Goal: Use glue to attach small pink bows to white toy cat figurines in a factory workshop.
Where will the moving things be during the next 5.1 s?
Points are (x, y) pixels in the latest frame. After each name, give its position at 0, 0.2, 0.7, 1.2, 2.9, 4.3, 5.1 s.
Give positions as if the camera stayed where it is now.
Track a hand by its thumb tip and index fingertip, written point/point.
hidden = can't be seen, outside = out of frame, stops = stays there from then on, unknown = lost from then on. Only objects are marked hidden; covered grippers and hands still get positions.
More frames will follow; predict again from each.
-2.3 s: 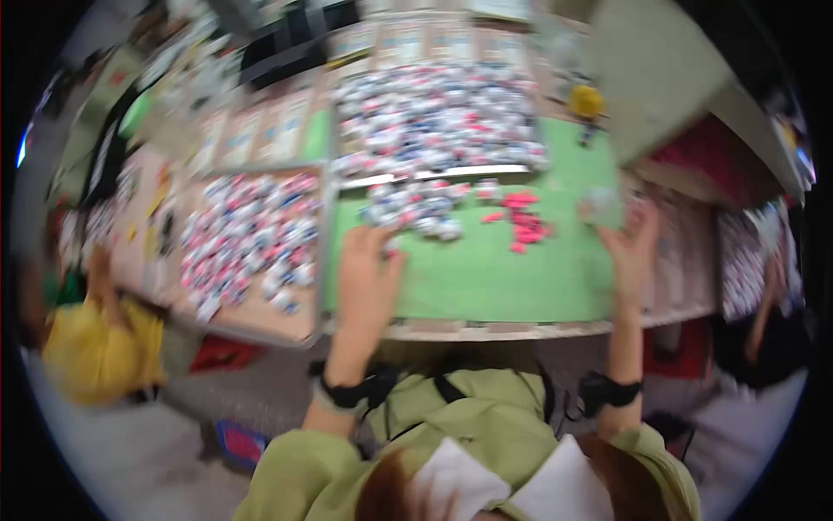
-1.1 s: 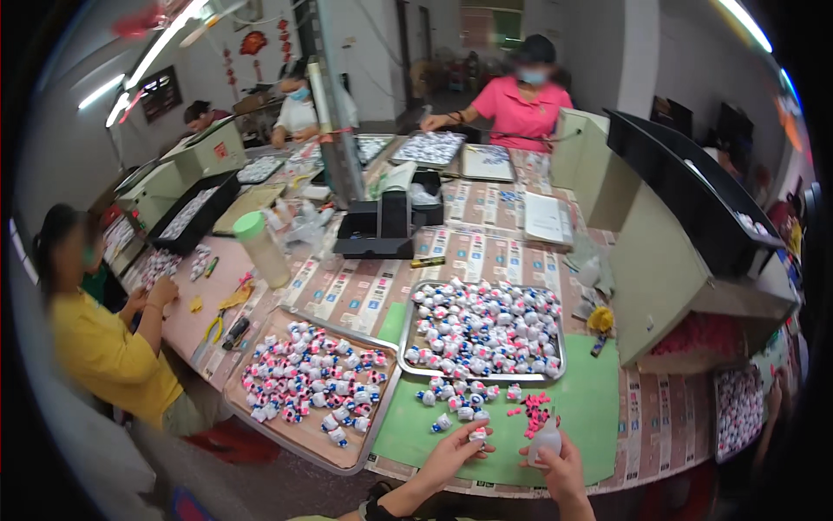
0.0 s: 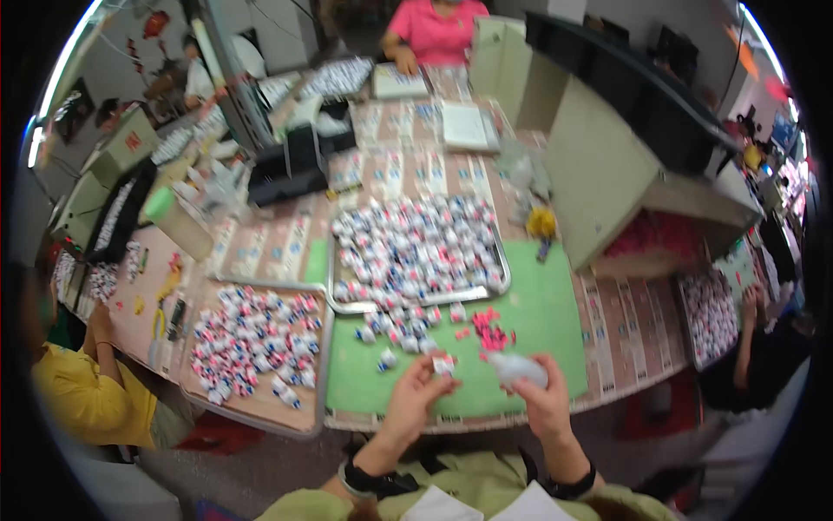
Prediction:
translucent plastic glue bottle: (522, 371) (529, 376) (510, 400) (511, 401) (513, 402) (539, 292) (539, 292)
white toy cat figurine: (444, 366) (442, 367) (445, 374) (446, 378) (444, 379) (466, 389) (453, 382)
left hand: (447, 379)/(442, 352) (446, 382)/(439, 353) (451, 389)/(446, 361) (451, 394)/(447, 366) (446, 392)/(442, 366) (467, 403)/(469, 378) (457, 397)/(457, 373)
right hand: (514, 382)/(523, 362) (518, 392)/(537, 363) (491, 419)/(522, 387) (491, 418)/(521, 389) (496, 416)/(526, 390) (475, 377)/(468, 366) (481, 395)/(471, 380)

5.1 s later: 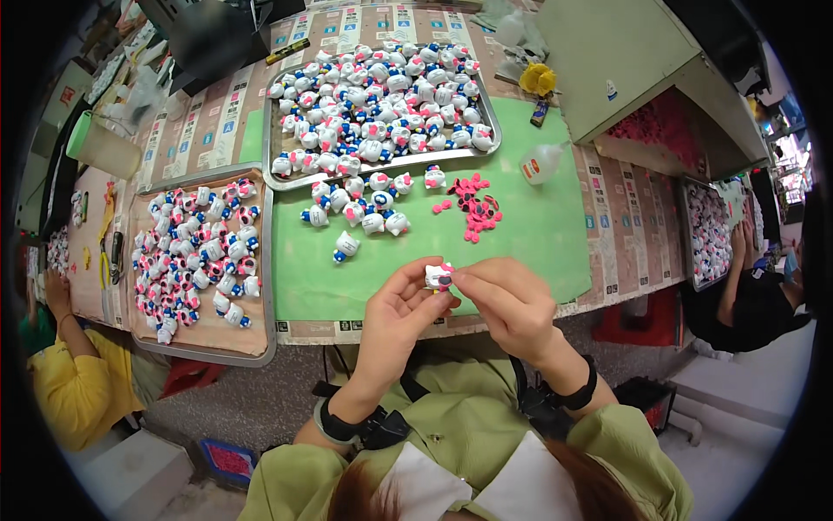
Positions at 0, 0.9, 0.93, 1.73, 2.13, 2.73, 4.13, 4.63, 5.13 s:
white toy cat figurine: (437, 276) (442, 281) (442, 280) (457, 309) (463, 309) (441, 277) (440, 289) (429, 281) (423, 283)
small pink and black bow piece: (445, 279) (440, 292) (440, 292) (454, 321) (458, 321) hidden hidden hidden hidden
left hand: (444, 296)/(441, 263) (438, 299)/(437, 263) (438, 299)/(438, 263) (456, 325)/(453, 292) (461, 328)/(458, 294) (441, 289)/(438, 258) (426, 276)/(440, 268) (420, 276)/(444, 264) (411, 273)/(434, 263)
right hand: (474, 294)/(462, 274) (462, 294)/(455, 265) (462, 293)/(454, 264) (469, 317)/(470, 296) (472, 318)/(472, 295) (449, 297)/(454, 261) (442, 305)/(443, 268) (428, 299)/(432, 267) (422, 297)/(425, 265)

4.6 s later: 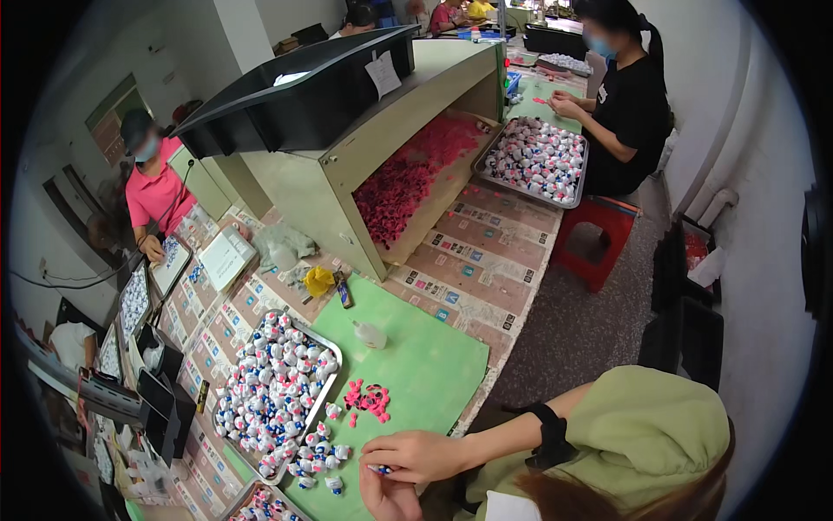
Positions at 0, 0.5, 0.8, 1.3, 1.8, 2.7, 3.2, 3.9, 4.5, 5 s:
translucent plastic glue bottle: (371, 335) (371, 335) (371, 335) (371, 335) (371, 335) (371, 335) (371, 335) (409, 405) (401, 426) (408, 460)
white toy cat figurine: (379, 468) (379, 471) (379, 472) (392, 475) (404, 480) hidden hidden hidden hidden hidden
white toy cat figurine: (333, 485) (333, 485) (333, 485) (333, 485) (333, 485) (333, 485) (330, 484) (376, 468) (355, 471) (365, 471)
left hand: (371, 470)/(378, 451) (366, 472)/(375, 454) (365, 474)/(374, 455) (377, 474)/(382, 460) (385, 478)/(387, 465) (316, 495)/(306, 488) (336, 488)/(327, 480) (373, 473)/(370, 459) (366, 477)/(342, 459) (374, 478)/(358, 461)
right hand: (390, 475)/(369, 462) (387, 476)/(367, 463) (385, 477)/(365, 464) (394, 482)/(372, 471) (403, 488)/(382, 477) outside (376, 343)/(373, 296) (413, 418)/(406, 403) (409, 439)/(395, 417) (422, 479)/(404, 443)

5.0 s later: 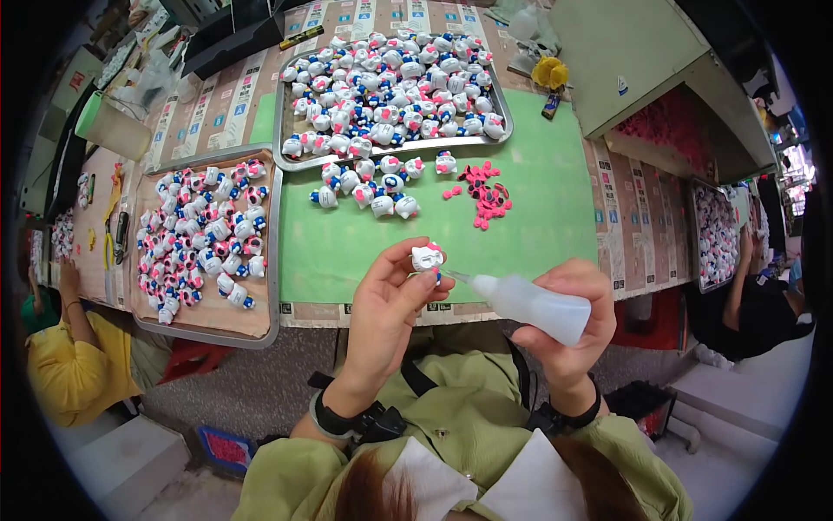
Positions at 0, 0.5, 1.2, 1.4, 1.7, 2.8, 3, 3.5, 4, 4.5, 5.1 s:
translucent plastic glue bottle: (536, 307) (527, 308) (531, 305) (536, 302) (537, 299) (556, 166) stops
white toy cat figurine: (428, 258) (431, 261) (430, 263) (433, 262) (434, 262) (422, 259) (421, 258) (461, 272) (455, 268) (444, 267) (455, 285)
small pink and black bow piece: hidden hidden hidden hidden hidden hidden hidden (464, 244) (468, 241) (442, 274) (453, 295)
left hand: (427, 275)/(423, 239) (432, 280)/(428, 243) (431, 280)/(427, 244) (433, 280)/(431, 243) (432, 281)/(430, 244) (415, 276)/(411, 245) (413, 276)/(409, 245) (455, 289)/(459, 257) (451, 283)/(456, 252) (443, 284)/(446, 249) (450, 303)/(453, 268)
right hand: (505, 337)/(552, 286) (492, 334)/(539, 287) (498, 331)/(544, 287) (501, 325)/(549, 282) (501, 321)/(547, 280) (513, 186)/(512, 177) (506, 191)/(503, 173) (479, 245)/(475, 241) (484, 254)/(482, 240) (479, 288)/(460, 270) (472, 293)/(464, 275)

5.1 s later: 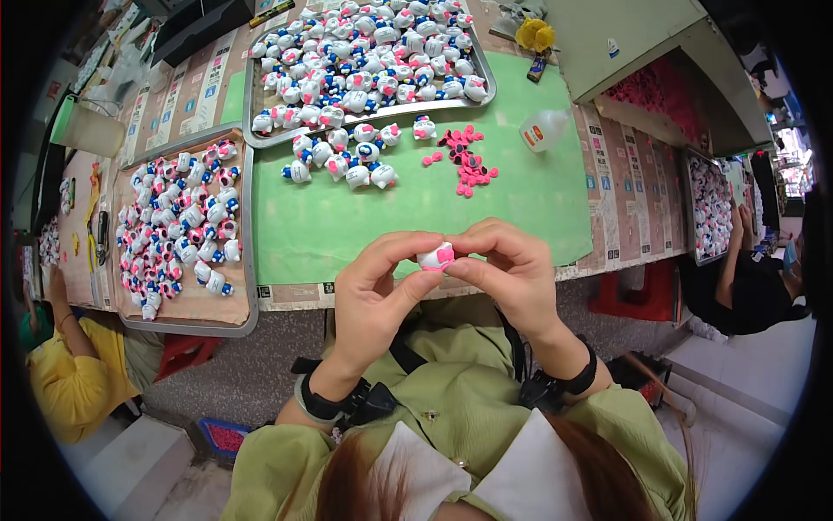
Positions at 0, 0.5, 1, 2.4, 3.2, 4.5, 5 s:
white toy cat figurine: (436, 258) (438, 254) (436, 264) (436, 275) (424, 239) hidden hidden
white toy cat figurine: (297, 171) (297, 171) (297, 171) (297, 171) (297, 171) hidden (293, 195)
small pink and black bow piece: (436, 268) (438, 268) (437, 273) hidden (412, 235) hidden hidden
left hand: (434, 277)/(435, 239) (441, 280)/(438, 233) (437, 284)/(437, 248) (439, 283)/(441, 257) (402, 242)/(422, 215) (323, 198)/(311, 170) (314, 209)/(301, 184)
right hand: (457, 265)/(448, 246) (457, 264)/(459, 237) (454, 274)/(451, 250) (456, 280)/(453, 260) (435, 266)/(441, 224) (555, 205)/(578, 174) (529, 160)/(566, 123)

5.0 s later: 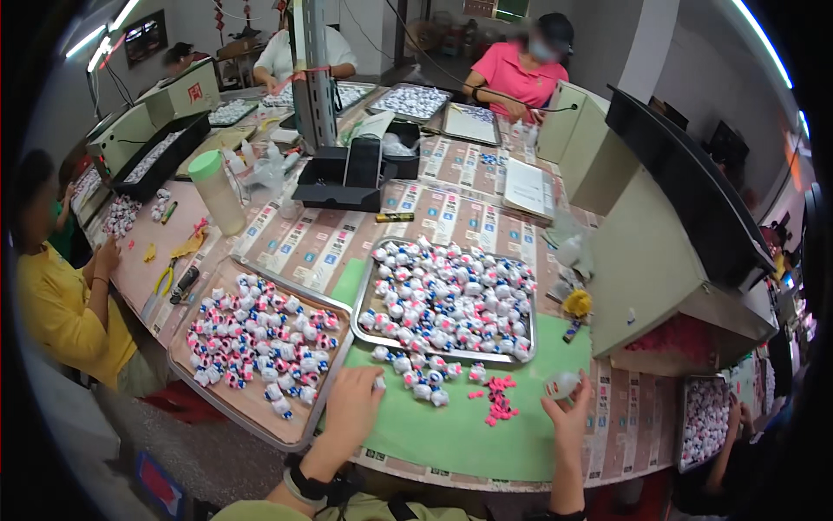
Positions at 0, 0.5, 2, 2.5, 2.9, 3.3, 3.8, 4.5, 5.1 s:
translucent plastic glue bottle: (564, 386) (565, 382) (545, 428) (555, 431) (553, 431) (558, 440) (515, 450) (500, 467) (495, 464)
white toy cat figurine: (377, 383) (408, 418) hidden (399, 425) (412, 427) (406, 423) (448, 423) (447, 429) (448, 431)
left hand: (381, 394)/(380, 374) (408, 427)/(411, 408) (394, 430)/(395, 412) (410, 434)/(410, 417) (413, 434)/(414, 416) (407, 432)/(409, 411) (450, 436)/(449, 404) (449, 446)/(447, 415) (449, 447)/(449, 417)
right hand: (544, 401)/(581, 373) (552, 387)/(560, 377) (525, 421)/(537, 410) (528, 418)/(540, 410) (533, 419)/(540, 411) (544, 433)/(549, 415) (507, 459)/(519, 435) (481, 487)/(522, 461) (479, 482)/(517, 456)

